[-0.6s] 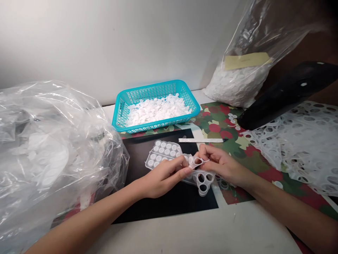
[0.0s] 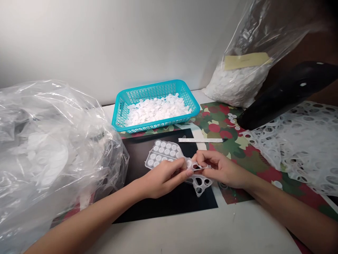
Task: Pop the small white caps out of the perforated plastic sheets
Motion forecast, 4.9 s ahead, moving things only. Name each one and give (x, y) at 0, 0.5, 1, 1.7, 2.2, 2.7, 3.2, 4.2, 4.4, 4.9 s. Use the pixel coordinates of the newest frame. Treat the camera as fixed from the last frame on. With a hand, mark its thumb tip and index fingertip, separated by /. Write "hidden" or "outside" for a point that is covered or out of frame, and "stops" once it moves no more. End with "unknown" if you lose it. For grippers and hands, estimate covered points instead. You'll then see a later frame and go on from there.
handful of small white caps: hidden hidden hidden hidden hidden (160, 147) (163, 158) hidden hidden (162, 152)
left hand: (191, 172)/(180, 178) (184, 170)/(177, 177) (193, 176)/(181, 183) (190, 173)/(185, 181) (191, 176)/(184, 185) (161, 146)/(153, 152) (171, 154)/(169, 154) (191, 167)/(184, 175) (183, 159)/(176, 168) (166, 152)/(159, 154)
right hand: (200, 172)/(210, 168) (204, 166)/(215, 164) (197, 169)/(209, 168) (196, 172)/(205, 163) (199, 176)/(206, 166) (209, 161)/(214, 152) (194, 162)/(196, 156) (200, 160)/(205, 170) (210, 153)/(222, 162) (206, 149)/(217, 153)

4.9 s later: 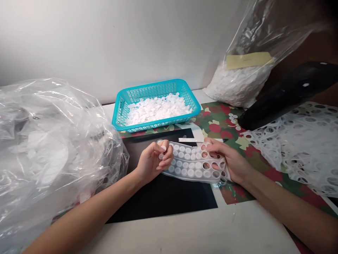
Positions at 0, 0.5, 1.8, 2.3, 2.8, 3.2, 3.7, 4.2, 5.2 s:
handful of small white caps: (162, 152) hidden hidden hidden hidden (163, 145) (164, 159) hidden hidden
left hand: (166, 152)/(159, 154) (167, 163)/(163, 153) (179, 151)/(173, 166) (197, 181)/(185, 184) (194, 179)/(186, 189) (166, 148)/(158, 154) (168, 154)/(162, 153) (185, 164)/(183, 164) (189, 170)/(181, 177)
right hand: (206, 149)/(218, 153) (208, 180)/(207, 162) (201, 174)/(201, 157) (198, 174)/(200, 159) (198, 179)/(201, 163) (210, 169)/(210, 156) (198, 158)/(206, 152) (201, 166)/(204, 153) (205, 170)/(206, 164)

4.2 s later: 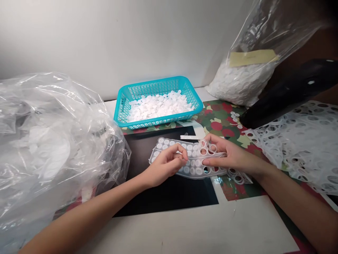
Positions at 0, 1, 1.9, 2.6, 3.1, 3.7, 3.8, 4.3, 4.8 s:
left hand: (187, 160)/(185, 160) (191, 167)/(182, 173) (169, 151)/(162, 150) (177, 150)/(166, 152) (195, 168)/(186, 174) (188, 159)/(176, 170) (179, 149)/(168, 157) (166, 148)/(159, 148) (188, 154)/(178, 160)
right hand: (203, 162)/(206, 150) (206, 167)/(208, 161) (207, 174)/(201, 156) (204, 169)/(200, 154) (200, 168)/(199, 153) (201, 170)/(204, 155) (204, 166)/(207, 151) (201, 147)/(208, 151) (201, 150)/(206, 152)

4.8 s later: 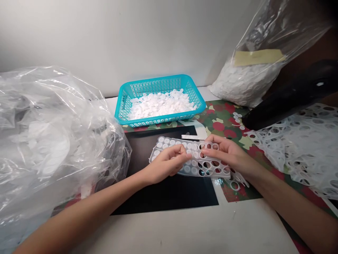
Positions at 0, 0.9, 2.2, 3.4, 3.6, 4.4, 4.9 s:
perforated translucent plastic sheet with caps: (196, 159) (199, 157) (197, 164) (198, 153) (198, 154) (195, 157) (198, 153)
handful of small white caps: (164, 146) (168, 139) hidden (164, 152) (168, 152) (165, 151) (164, 150)
left hand: (190, 154)/(179, 160) (171, 138)/(161, 148) (192, 159)/(180, 171) (170, 145)/(173, 145) (180, 145)/(175, 155) (189, 157)/(180, 165) (169, 147)/(168, 150)
right hand: (203, 150)/(207, 152) (205, 151)/(215, 152) (201, 156)/(202, 160) (202, 148)/(202, 143) (200, 152)/(198, 147) (199, 154)/(199, 157) (203, 141)/(202, 144)

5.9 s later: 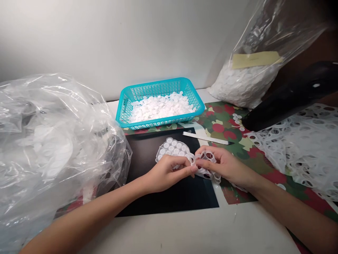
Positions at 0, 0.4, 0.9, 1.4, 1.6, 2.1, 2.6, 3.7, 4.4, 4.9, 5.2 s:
perforated translucent plastic sheet with caps: (194, 161) (198, 156) (199, 158) (199, 159) (197, 158) (197, 160) (201, 157) (199, 164) (197, 163) (202, 162) (201, 159)
handful of small white caps: (163, 147) (163, 145) (164, 156) (167, 160) (167, 160) (167, 160) (167, 160) hidden hidden (175, 151) (165, 144)
left hand: (197, 169)/(192, 179) (166, 147)/(156, 153) (167, 151)/(162, 152) (181, 150)/(180, 148) (189, 159)/(190, 164) (192, 165)/(188, 174) (177, 156)/(181, 155) (195, 170)/(188, 180) (198, 174)/(195, 186) (175, 152)/(164, 155) (165, 143)/(156, 147)
right hand: (196, 161)/(197, 163) (202, 144)/(200, 147) (205, 163)/(207, 156) (208, 165)/(209, 158) (205, 162)/(209, 155) (203, 164)/(209, 159) (206, 154)/(210, 152) (202, 164)/(203, 158) (202, 167)/(202, 164) (207, 162)/(211, 162) (208, 161)/(210, 159)

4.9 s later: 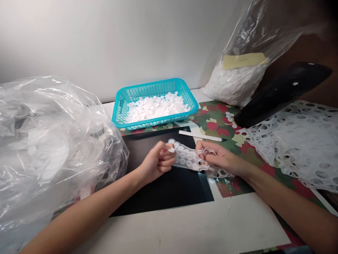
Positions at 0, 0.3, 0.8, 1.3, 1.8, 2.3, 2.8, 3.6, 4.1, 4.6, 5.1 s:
perforated translucent plastic sheet with caps: (196, 159) (196, 156) (193, 158) (195, 156) (197, 155) (205, 157) (185, 187) (184, 189) (183, 188) (183, 185) (188, 183)
handful of small white caps: (171, 149) (161, 143) (114, 68) hidden hidden hidden hidden hidden hidden hidden hidden
left hand: (171, 150)/(161, 153) (161, 141)/(152, 146) (111, 72)/(109, 80) (132, 76)/(134, 82) (180, 140)/(186, 130) (199, 141)/(189, 149) (171, 174)/(172, 167) (182, 178)/(174, 183) (172, 165)/(165, 178) (161, 159)/(151, 162) (174, 173)/(174, 179)

